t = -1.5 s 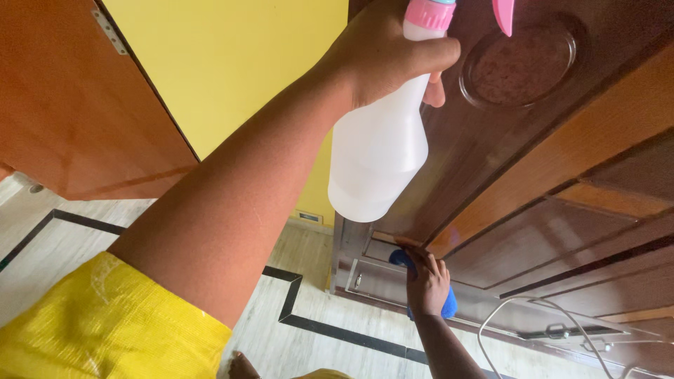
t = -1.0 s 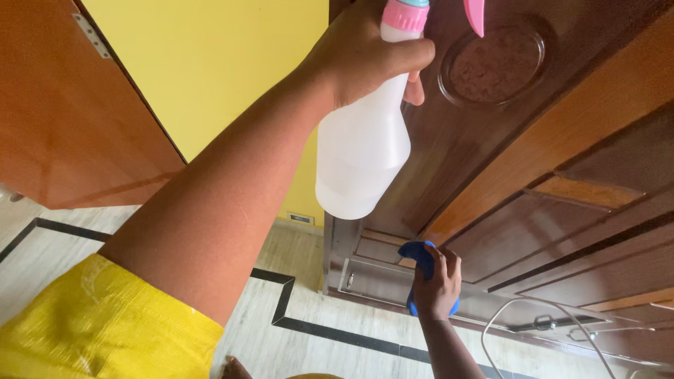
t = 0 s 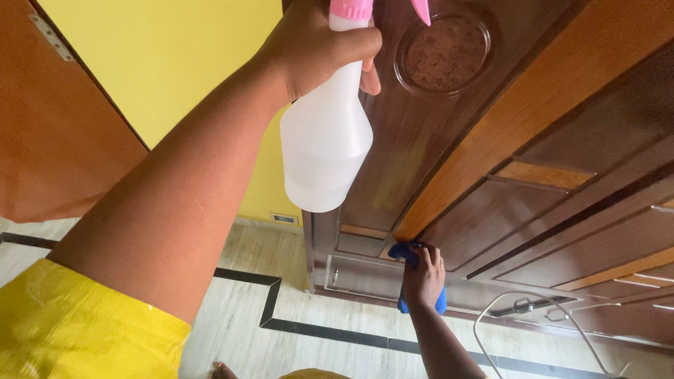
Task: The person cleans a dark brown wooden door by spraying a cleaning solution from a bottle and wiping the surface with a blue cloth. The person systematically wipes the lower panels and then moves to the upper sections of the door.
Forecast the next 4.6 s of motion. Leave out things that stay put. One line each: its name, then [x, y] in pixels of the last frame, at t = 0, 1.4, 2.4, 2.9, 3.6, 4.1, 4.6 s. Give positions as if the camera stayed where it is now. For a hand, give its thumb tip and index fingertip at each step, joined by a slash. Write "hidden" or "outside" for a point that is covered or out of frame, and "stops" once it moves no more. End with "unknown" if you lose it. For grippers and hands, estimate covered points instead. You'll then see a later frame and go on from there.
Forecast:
white spray bottle: [330, 112] [335, 118] [337, 119] [340, 121] [342, 124] [329, 126] [319, 121]
blue cloth: [415, 272] [414, 282] [478, 280] [458, 300] [458, 292] [429, 291] [395, 283]
left hand: [371, 45]/[370, 59] [373, 56]/[366, 63] [375, 47]/[370, 61] [374, 53]/[373, 63] [378, 51]/[372, 63] [370, 52]/[366, 69] [365, 40]/[362, 75]
right hand: [410, 258]/[415, 247] [416, 267]/[427, 257] [493, 269]/[501, 260] [472, 275]/[480, 272] [476, 276]/[486, 271] [452, 265]/[461, 271] [409, 250]/[417, 255]

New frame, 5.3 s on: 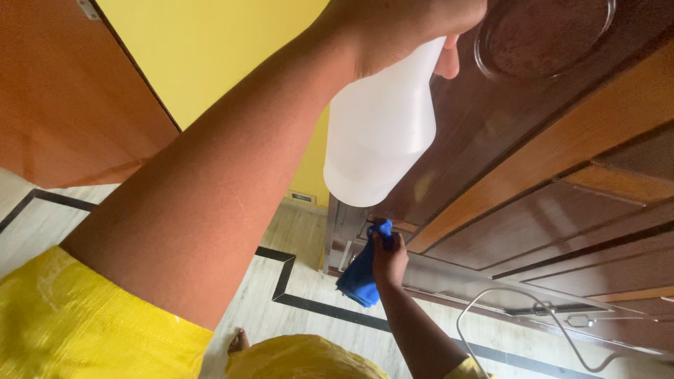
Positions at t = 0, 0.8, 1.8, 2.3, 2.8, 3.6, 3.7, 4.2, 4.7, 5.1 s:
white spray bottle: [385, 107] [382, 102] [378, 108] [384, 107] [394, 108] [400, 103] [399, 104] [407, 106] [408, 108] [412, 111]
blue cloth: [363, 272] [334, 261] [351, 271] [388, 278] [395, 283] [401, 286] [403, 285] [404, 291] [417, 297] [425, 302]
left hand: [464, 22]/[448, 57] [473, 16]/[452, 47] [465, 29]/[446, 59] [469, 19]/[448, 58] [468, 34]/[454, 55] [476, 26]/[464, 44] [472, 28]/[459, 43] [476, 34]/[467, 43] [475, 37]/[462, 48] [472, 41]/[457, 51]
right hand: [376, 233]/[385, 237] [350, 230]/[356, 233] [365, 237]/[369, 238] [407, 247]/[409, 249] [417, 253]/[419, 255] [422, 260]/[428, 264] [427, 259]/[430, 261] [425, 263]/[428, 267] [440, 270]/[443, 273] [446, 276]/[449, 279]

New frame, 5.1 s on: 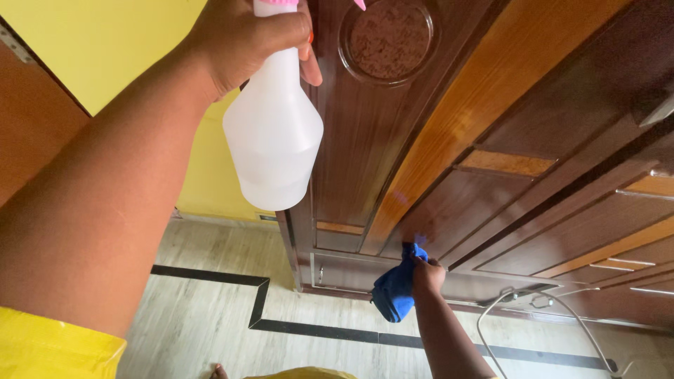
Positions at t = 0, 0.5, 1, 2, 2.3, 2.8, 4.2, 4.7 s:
white spray bottle: [274, 108] [275, 110] [276, 109] [282, 111] [282, 111] [293, 113] [266, 113] [265, 112]
blue cloth: [398, 284] [411, 289] [421, 288] [438, 282] [441, 285] [437, 290] [342, 272] [316, 268]
left hand: [303, 36]/[298, 47] [308, 41]/[304, 52] [310, 39]/[305, 44] [307, 40]/[307, 49] [309, 38]/[306, 52] [315, 36]/[316, 50] [303, 24]/[307, 61] [301, 28]/[306, 40]
right hand: [413, 255]/[418, 258] [428, 261]/[433, 262] [437, 258]/[442, 261] [460, 262]/[470, 258] [460, 262]/[469, 255] [457, 264]/[467, 261] [355, 243]/[367, 247] [331, 241]/[334, 244]

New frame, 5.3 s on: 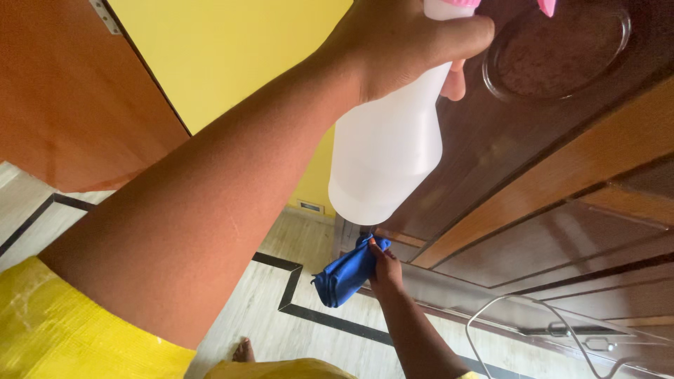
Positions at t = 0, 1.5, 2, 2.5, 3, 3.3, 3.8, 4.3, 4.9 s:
blue cloth: [348, 273] [368, 282] [366, 284] [377, 287] [379, 289] [388, 290] [400, 294] [410, 296] [405, 298]
left hand: [475, 45]/[465, 62] [472, 51]/[458, 68] [475, 52]/[460, 67] [469, 50]/[458, 62] [471, 50]/[459, 67] [471, 48]/[458, 66] [468, 47]/[454, 66] [463, 49]/[454, 63] [465, 45]/[452, 71]
right hand: [373, 242]/[371, 242] [392, 249]/[390, 245] [393, 261]/[386, 258] [406, 256]/[403, 258] [405, 265]/[400, 265] [410, 271]/[399, 268] [433, 263]/[431, 264] [444, 271]/[443, 267] [443, 271]/[429, 276]

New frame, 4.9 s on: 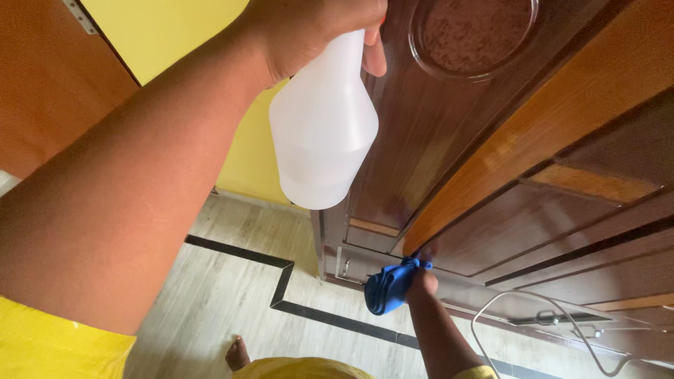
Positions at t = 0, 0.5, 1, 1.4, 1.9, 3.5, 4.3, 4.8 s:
white spray bottle: [325, 107] [325, 106] [321, 107] hidden hidden hidden [310, 105] [297, 104]
blue cloth: [391, 285] [408, 288] [417, 291] [418, 291] [428, 293] [446, 302] [373, 282] [328, 267]
right hand: [426, 256]/[413, 262] [439, 257]/[436, 260] [450, 267]/[458, 265] [448, 266]/[443, 266] [457, 271]/[454, 271] [470, 280]/[480, 278] [391, 253]/[401, 251] [343, 240]/[349, 238]

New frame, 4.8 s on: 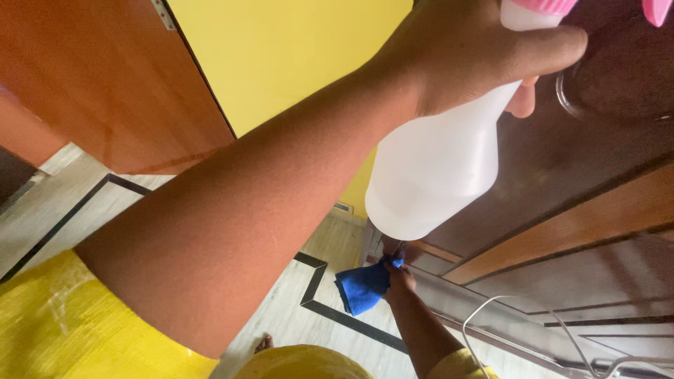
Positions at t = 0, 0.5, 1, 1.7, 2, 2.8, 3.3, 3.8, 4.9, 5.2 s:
white spray bottle: [444, 137] [445, 140] [449, 128] [378, 135] [346, 139] [366, 194] [366, 252] [487, 302] [488, 178] [505, 167]
blue cloth: [365, 285] [353, 272] [374, 288] [380, 313] [341, 304] [293, 316] [295, 376] outside outside outside
left hand: [568, 50]/[538, 65] [555, 65]/[536, 70] [550, 73]/[524, 94] [460, 64]/[449, 89] [410, 80]/[408, 101] [494, 82]/[500, 91] [525, 123]/[585, 147] outside outside [668, 27]/outside
right hand: [386, 261]/[393, 260] [379, 252]/[378, 252] [400, 248]/[390, 248] [414, 265]/[394, 270] [373, 257]/[361, 262] [354, 255]/[346, 251] [358, 300]/[345, 295] [425, 343]/[426, 323] outside outside

